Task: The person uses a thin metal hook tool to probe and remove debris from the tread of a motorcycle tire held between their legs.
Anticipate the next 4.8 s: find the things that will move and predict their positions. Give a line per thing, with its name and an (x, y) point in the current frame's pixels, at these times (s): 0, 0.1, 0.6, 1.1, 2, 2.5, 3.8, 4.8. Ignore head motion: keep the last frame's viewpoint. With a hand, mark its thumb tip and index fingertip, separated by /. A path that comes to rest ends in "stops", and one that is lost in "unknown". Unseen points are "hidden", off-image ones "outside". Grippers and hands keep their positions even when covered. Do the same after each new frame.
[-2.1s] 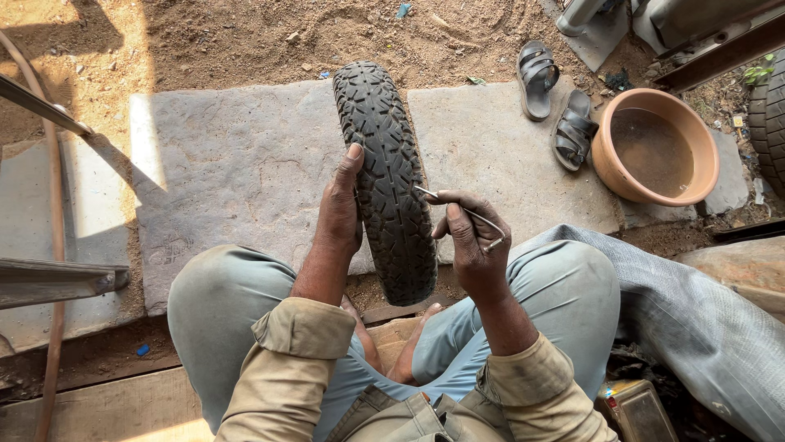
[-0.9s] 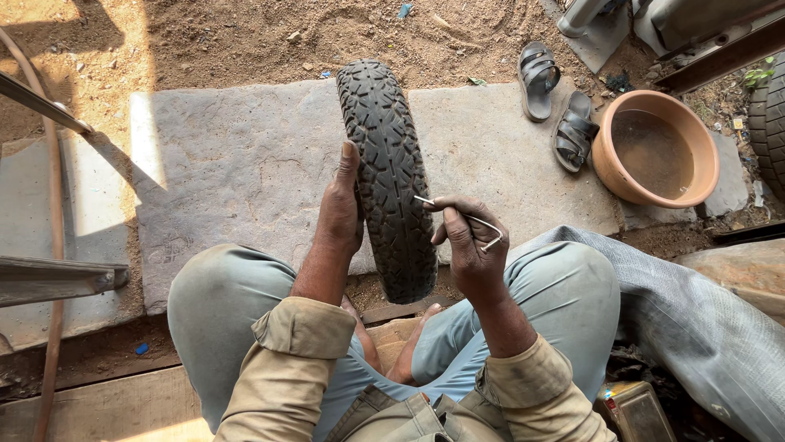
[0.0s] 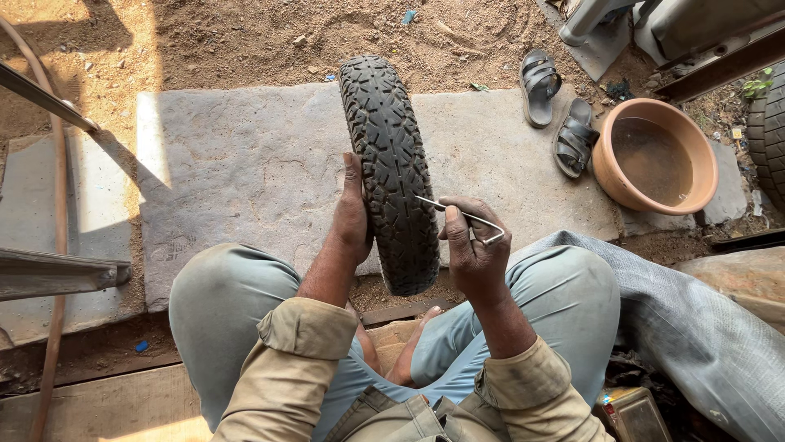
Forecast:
black motorcycle tire: (392, 174) (393, 175) (400, 202) (391, 199) (391, 187) (390, 187) (396, 188) (393, 178)
thin metal hook tool: (469, 215) (472, 215) (486, 217) (478, 227) (472, 216) (466, 219) (448, 235) (465, 229)
left hand: (347, 157)/(397, 160) (351, 157)/(396, 161) (358, 153)/(395, 150) (341, 149)/(381, 148) (344, 145)/(386, 142) (345, 147)/(386, 148) (357, 151)/(401, 159) (353, 151)/(396, 154)
right hand: (449, 207)/(441, 199) (452, 205)/(444, 201) (472, 210)/(459, 206) (461, 223)/(450, 228) (452, 212)/(444, 206) (447, 215)/(439, 207) (433, 226)/(428, 218) (451, 219)/(447, 213)

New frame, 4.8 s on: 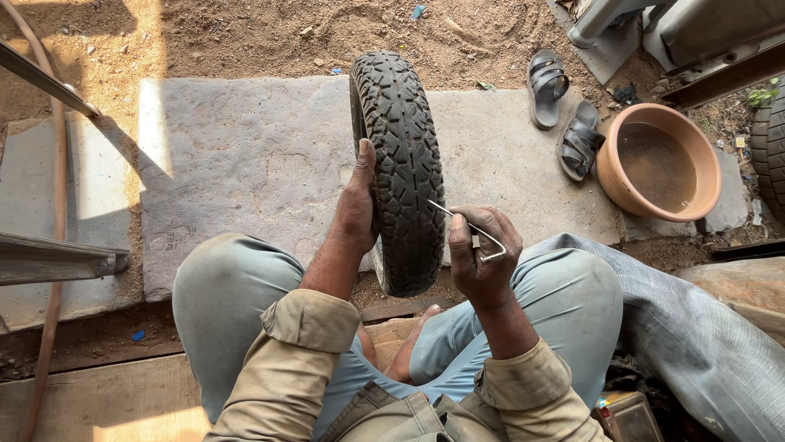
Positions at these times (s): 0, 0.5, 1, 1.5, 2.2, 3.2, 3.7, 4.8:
black motorcycle tire: (401, 173) (396, 169) (403, 201) (400, 198) (400, 193) (406, 194) (405, 193) (396, 176)
thin metal hook tool: (473, 227) (454, 220) (492, 214) (495, 217) (472, 218) (456, 212) (470, 216) (486, 209)
left hand: (362, 144)/(405, 149) (366, 146)/(411, 150) (370, 145)/(408, 154) (364, 143)/(397, 145) (363, 142)/(411, 150) (381, 150)/(420, 163) (377, 147)/(419, 160) (356, 139)/(400, 152)
right hand: (459, 216)/(455, 211) (440, 210)/(444, 196) (476, 205)/(470, 195) (479, 211)/(470, 207) (452, 214)/(445, 214) (427, 216)/(430, 216) (449, 218)/(448, 218) (464, 207)/(458, 207)

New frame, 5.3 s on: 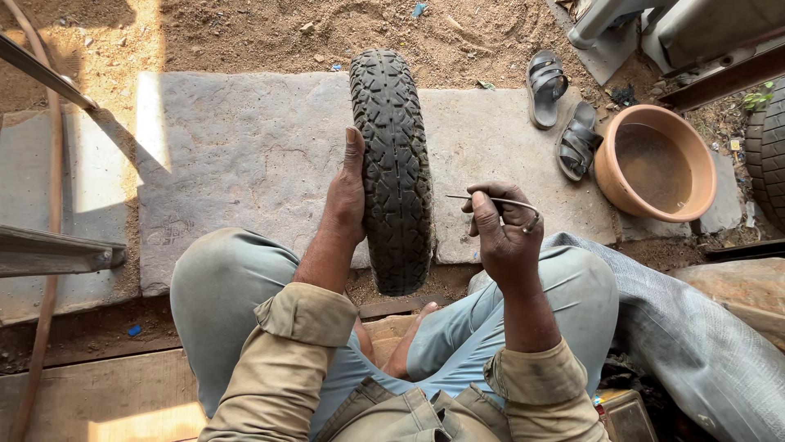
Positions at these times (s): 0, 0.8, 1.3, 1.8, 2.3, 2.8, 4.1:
black motorcycle tire: (394, 172) (396, 171) (396, 172) (398, 172) (409, 166) (409, 196) (395, 193)
thin metal hook tool: (500, 200) (495, 202) (466, 188) (447, 206) (463, 192) (478, 187) (480, 208)
left hand: (349, 134)/(393, 143) (352, 135)/(394, 146) (354, 133)/(398, 145) (354, 139)/(393, 151) (372, 148)/(423, 162) (367, 141)/(414, 140) (346, 136)/(388, 135)
right hand: (478, 198)/(473, 192) (476, 194)/(480, 175) (473, 209)/(482, 160) (449, 215)/(443, 202) (462, 199)/(458, 186) (479, 197)/(476, 181) (495, 207)/(467, 203)

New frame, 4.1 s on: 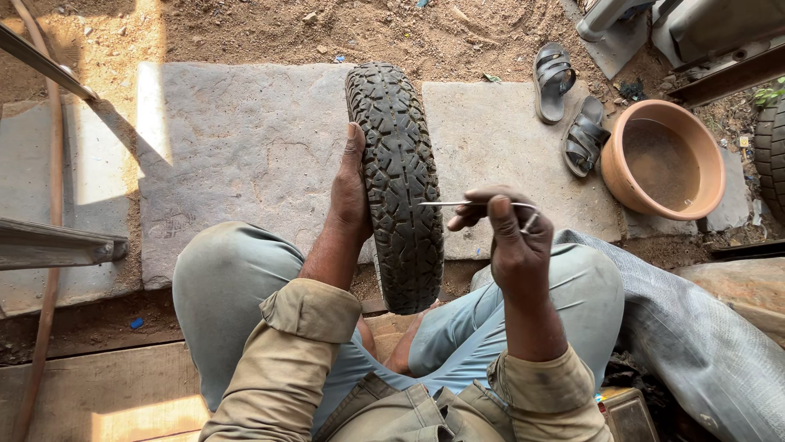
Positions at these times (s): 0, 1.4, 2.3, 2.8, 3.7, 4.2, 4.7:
thin metal hook tool: (486, 204) (488, 205) (456, 213) (448, 217) (440, 221) (464, 222) (474, 212)
right hand: (501, 203)/(472, 199) (497, 200)/(479, 200) (449, 216)/(444, 203) (439, 219)/(434, 207) (432, 223)/(431, 212) (459, 216)/(452, 212) (471, 208)/(462, 199)

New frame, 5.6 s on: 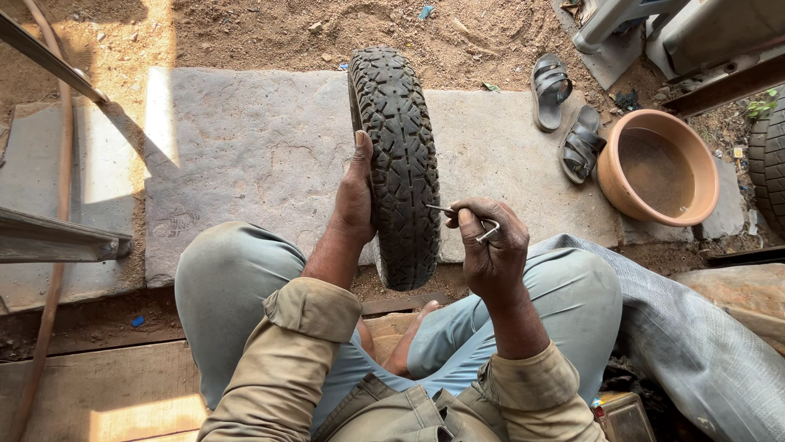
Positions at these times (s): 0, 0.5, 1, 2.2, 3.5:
black motorcycle tire: (397, 168) (398, 189) (397, 187) (401, 174) (394, 158)
thin metal hook tool: (469, 215) (498, 215) (494, 218) (474, 207) (478, 215)
right hand: (464, 208)/(456, 206) (498, 211)/(485, 205) (498, 214)/(482, 208) (472, 210)/(464, 197) (478, 212)/(467, 206)

